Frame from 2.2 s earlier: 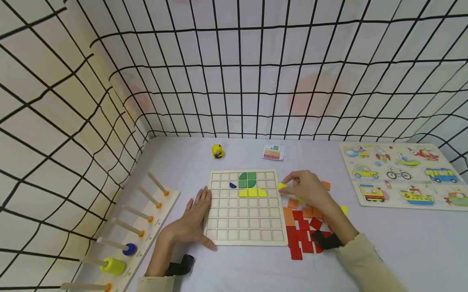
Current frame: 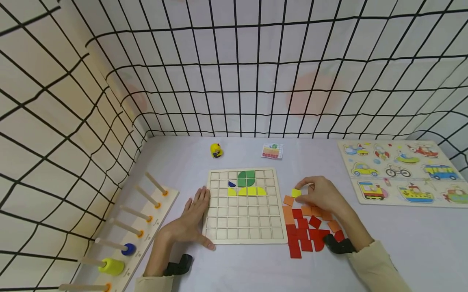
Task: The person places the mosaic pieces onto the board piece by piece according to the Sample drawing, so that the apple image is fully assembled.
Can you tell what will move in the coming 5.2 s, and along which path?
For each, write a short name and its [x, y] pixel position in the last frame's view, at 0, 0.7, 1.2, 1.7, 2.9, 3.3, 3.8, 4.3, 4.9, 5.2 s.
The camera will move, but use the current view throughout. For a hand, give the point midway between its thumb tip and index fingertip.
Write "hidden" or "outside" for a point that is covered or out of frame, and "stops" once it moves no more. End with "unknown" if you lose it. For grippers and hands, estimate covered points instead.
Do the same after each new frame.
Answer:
yellow square tile: [296, 193] [245, 189] [224, 193] stops
yellow quarter-circle tile: [341, 209] [341, 209] [341, 209] [341, 209] [341, 207] [340, 208] [338, 205] [338, 205] [253, 189] [220, 192]
right hand: [299, 193] [244, 192] [228, 193] [226, 192] [340, 205] [342, 207] [341, 206] [342, 206] [257, 189] [224, 191]

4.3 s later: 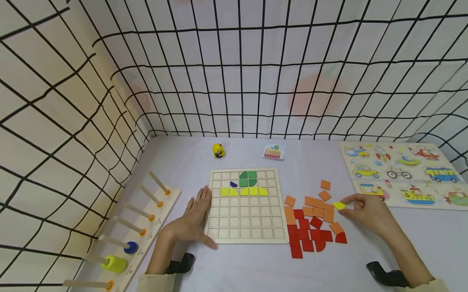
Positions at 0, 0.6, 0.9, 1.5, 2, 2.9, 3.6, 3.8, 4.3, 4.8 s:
yellow quarter-circle tile: [339, 206] [255, 189] [222, 191] [216, 193] stops
orange square tile: [290, 201] [290, 201] [290, 201] [290, 201] [290, 201] [290, 201] [288, 195] [289, 196] [268, 202] [264, 200]
right hand: [343, 207] [258, 189] [226, 191] [220, 192] [220, 193] [298, 186] [291, 195] [295, 196] [274, 201] [268, 199]

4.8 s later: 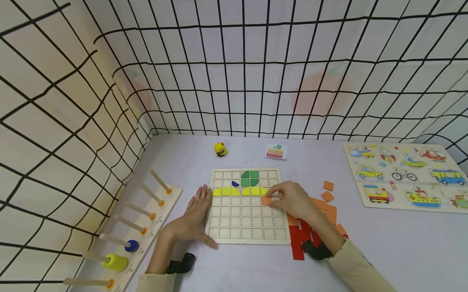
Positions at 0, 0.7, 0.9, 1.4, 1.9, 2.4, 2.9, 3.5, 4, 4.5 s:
orange square tile: [328, 196] [327, 196] [326, 196] [320, 193] [258, 200] stops
orange square tile: [310, 202] [310, 202] [310, 202] [310, 202] [310, 202] [310, 202] [308, 201] [308, 198] [300, 192] [247, 201]
right hand: [270, 200] [329, 196] [327, 195] [320, 194] [261, 201] [262, 200] [312, 202] [307, 198] [300, 193] [251, 202]

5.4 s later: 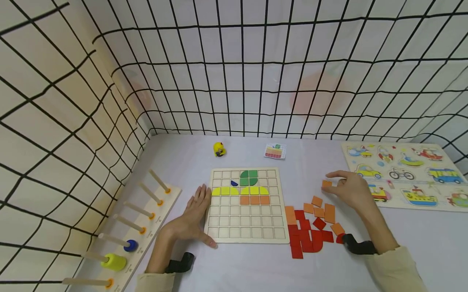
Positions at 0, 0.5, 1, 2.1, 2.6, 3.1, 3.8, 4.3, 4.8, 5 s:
orange square tile: [327, 185] [307, 185] [238, 200] stops
orange square tile: [309, 208] [309, 208] [309, 208] hidden [306, 204] [301, 198] [227, 200] stops
right hand: [325, 182] [309, 186] [242, 201] [301, 203] [310, 203] [303, 199] [233, 200] [232, 201] [312, 196] [325, 202]

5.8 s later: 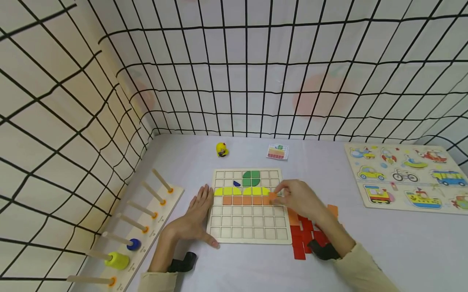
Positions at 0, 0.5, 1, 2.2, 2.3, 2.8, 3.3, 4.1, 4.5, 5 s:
orange square tile: [273, 196] [223, 199] [219, 202] stops
orange square tile: [333, 209] [333, 209] [333, 209] [333, 209] [333, 209] [330, 210] [326, 211] [323, 202] [317, 196] [269, 211]
right hand: [276, 196] [227, 199] [223, 202] [221, 200] [224, 199] [312, 197] [332, 213] [326, 202] [319, 198] [273, 210]

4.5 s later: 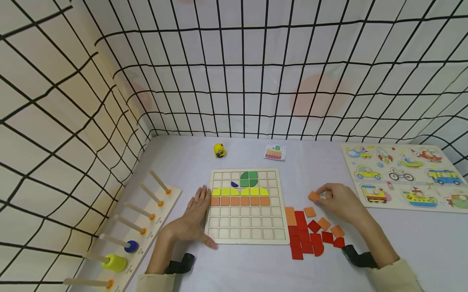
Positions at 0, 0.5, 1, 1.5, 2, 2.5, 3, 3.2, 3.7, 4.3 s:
orange square tile: [314, 196] [266, 211] stops
orange square tile: [310, 213] [310, 212] [310, 212] [310, 212] [306, 205] [306, 205] [261, 209] [257, 210] stops
right hand: [316, 198] [271, 210] [271, 210] [310, 208] [307, 205] [311, 206] [268, 211] [263, 211] [263, 208] [292, 214]

